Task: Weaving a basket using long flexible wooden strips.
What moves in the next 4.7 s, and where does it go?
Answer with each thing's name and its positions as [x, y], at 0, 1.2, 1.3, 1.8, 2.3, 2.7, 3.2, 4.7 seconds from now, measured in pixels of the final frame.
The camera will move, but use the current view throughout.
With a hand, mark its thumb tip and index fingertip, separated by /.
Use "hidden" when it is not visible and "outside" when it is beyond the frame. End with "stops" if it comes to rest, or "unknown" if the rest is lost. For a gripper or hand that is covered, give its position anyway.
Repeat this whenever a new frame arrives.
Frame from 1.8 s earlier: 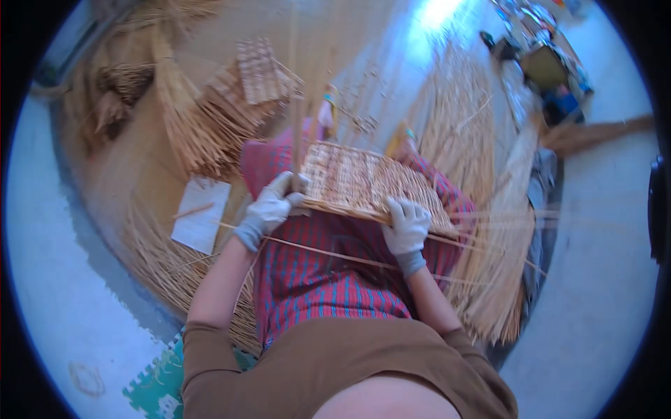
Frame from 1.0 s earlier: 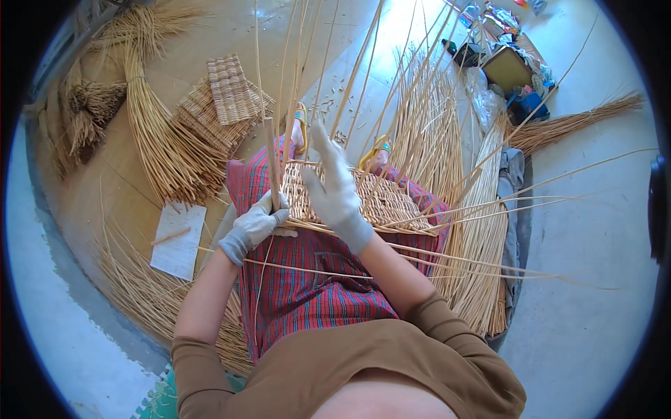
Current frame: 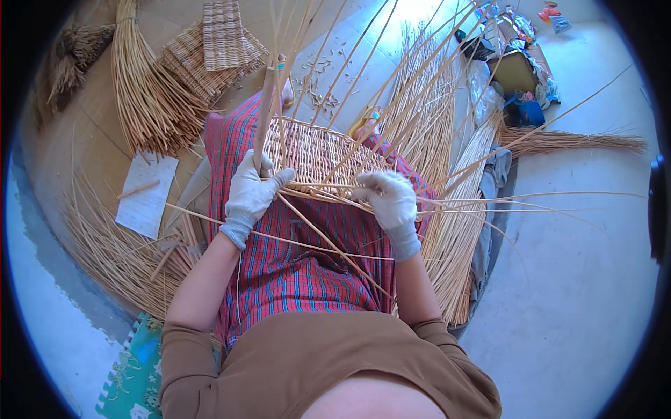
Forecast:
partly woven wicker basket with long upright strips: [330, 162] [317, 159] [326, 169] [314, 172] [315, 155] [323, 160] [318, 158] [332, 162]
left hand: [290, 172]/[267, 171] [289, 167]/[269, 165] [290, 167]/[270, 163] [298, 191]/[308, 175] [288, 184]/[306, 160] [293, 191]/[302, 166] [294, 182]/[301, 172] [316, 189]/[325, 179]
right hand: [356, 188]/[366, 180] [317, 130]/[325, 125] [286, 122]/[294, 119] [284, 112]/[289, 117] [347, 157]/[364, 164] [336, 202]/[347, 204] [375, 155]/[395, 127] [381, 215]/[359, 221]

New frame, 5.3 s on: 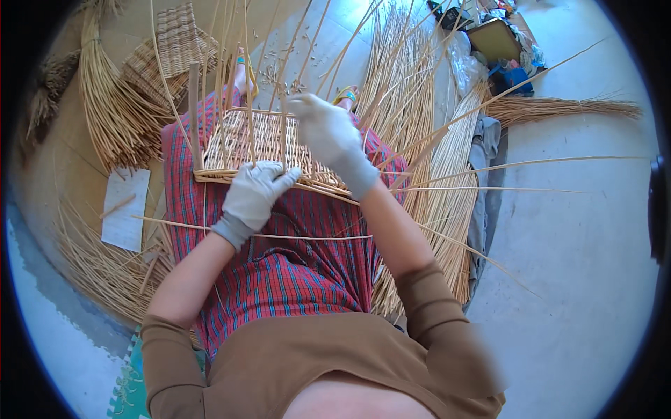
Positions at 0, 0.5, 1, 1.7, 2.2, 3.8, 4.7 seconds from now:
partly woven wicker basket with long upright strips: [283, 147] [287, 148] [295, 152] [279, 151] [296, 151] [306, 161] [300, 158]
left hand: [273, 186]/[290, 171] [303, 190]/[311, 174] [301, 190]/[309, 174] [329, 188]/[341, 169] [325, 194]/[336, 181] [324, 180]/[342, 162] [353, 193]/[353, 179]
right hand: [298, 121]/[295, 115] [381, 196]/[381, 188] [389, 166]/[425, 134] [356, 182]/[338, 148] [383, 221]/[376, 204] [377, 122]/[371, 112] [407, 180]/[409, 169]

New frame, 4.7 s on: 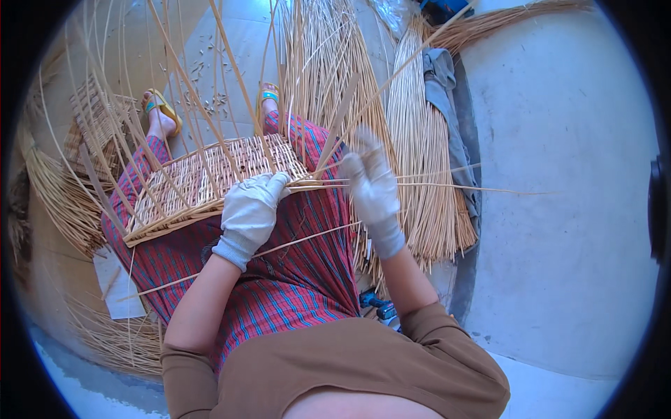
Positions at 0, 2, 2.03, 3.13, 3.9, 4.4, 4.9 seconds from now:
partly woven wicker basket with long upright strips: [218, 183] [226, 166] [226, 167] [226, 208] [208, 179] [213, 176] [219, 176]
left hand: [288, 195]/[283, 179] [299, 173]/[298, 155] [297, 173]/[297, 155] [319, 289]/[305, 261] [170, 222]/[166, 208] [176, 213]/[179, 194] [173, 221]/[173, 203]
right hand: [338, 158]/[338, 144] [326, 165]/[319, 137] [323, 161]/[314, 120] [347, 192]/[358, 183] [241, 234]/[239, 195] [160, 45]/[153, 27] [253, 247]/[251, 236]

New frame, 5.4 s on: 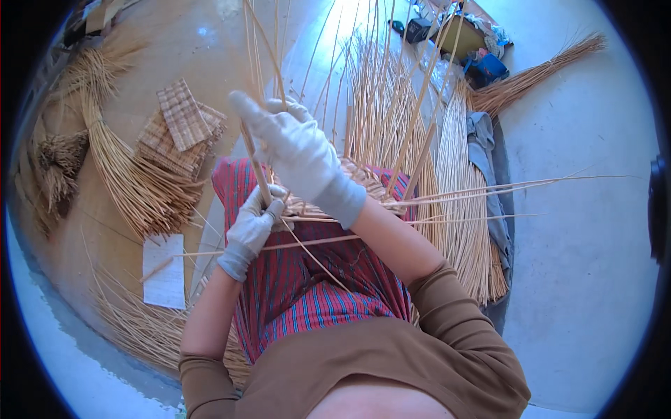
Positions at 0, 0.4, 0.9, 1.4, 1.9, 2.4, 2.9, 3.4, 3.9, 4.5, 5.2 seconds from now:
partly woven wicker basket with long upright strips: [333, 189] [314, 184] [325, 187] [313, 187] [314, 185] [304, 186] [307, 185] [320, 183] [329, 186] [326, 184] [320, 181]
left hand: [282, 199]/[281, 195] [287, 202]/[277, 199] [287, 207]/[276, 199] [286, 200]/[270, 207] [281, 199]/[268, 207] [292, 219]/[258, 186] [304, 216]/[311, 187] [307, 219]/[317, 196] [307, 224]/[315, 206] [307, 223]/[312, 210] [316, 206]/[336, 178]
right hand: [273, 147]/[264, 94] [313, 167]/[307, 165] [266, 136]/[255, 163] [359, 197]/[363, 188] [337, 133]/[375, 81] [266, 128]/[274, 138] [383, 174]/[370, 161] [394, 213]/[381, 205] [406, 226]/[376, 247] [429, 192]/[465, 173] [304, 101]/[303, 102]

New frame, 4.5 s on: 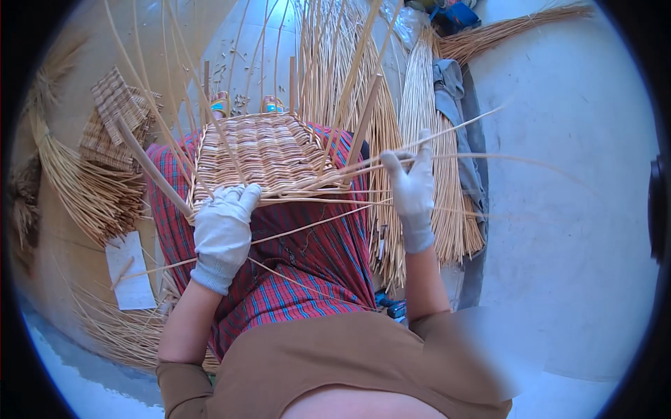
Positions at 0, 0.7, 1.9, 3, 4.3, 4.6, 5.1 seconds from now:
partly woven wicker basket with long upright strips: [264, 159] [250, 161] [262, 160] [254, 162] [244, 171] [241, 167] [242, 163]
left hand: [249, 208]/[253, 191] [254, 188]/[270, 154] [246, 170]/[268, 132] [288, 202]/[286, 165] [264, 177]/[273, 147] [285, 187]/[282, 159] [298, 161]/[298, 159]
right hand: [389, 156]/[434, 131] [218, 70]/[220, 70] [307, 204]/[300, 209] [242, 82]/[246, 83] [289, 134]/[319, 64] [308, 176]/[312, 156] [323, 184]/[312, 170]

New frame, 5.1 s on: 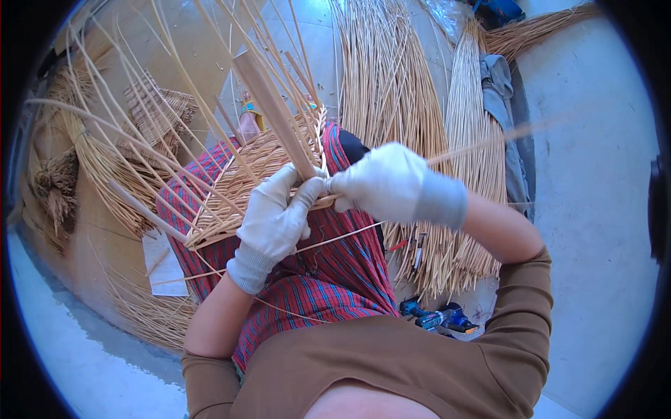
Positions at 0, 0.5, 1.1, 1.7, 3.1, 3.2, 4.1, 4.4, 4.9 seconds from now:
partly woven wicker basket with long upright strips: [260, 180] [267, 177] [246, 243] [272, 181] [280, 178] [285, 177] [283, 179] [269, 184] [270, 178]
left hand: [316, 182]/[319, 177] [318, 206]/[315, 182] [257, 305]/[252, 291] [228, 217]/[224, 206] [222, 218]/[222, 205] [222, 216]/[223, 207] [232, 209]/[220, 211] [236, 201]/[220, 211] [232, 202]/[219, 214]
right hand: [346, 203]/[336, 186] [321, 168]/[292, 93] [329, 179]/[324, 133] [322, 202]/[315, 182] [275, 221]/[274, 205] [241, 186]/[227, 166] [233, 200]/[231, 191] [245, 237]/[247, 221] [273, 175]/[277, 157]

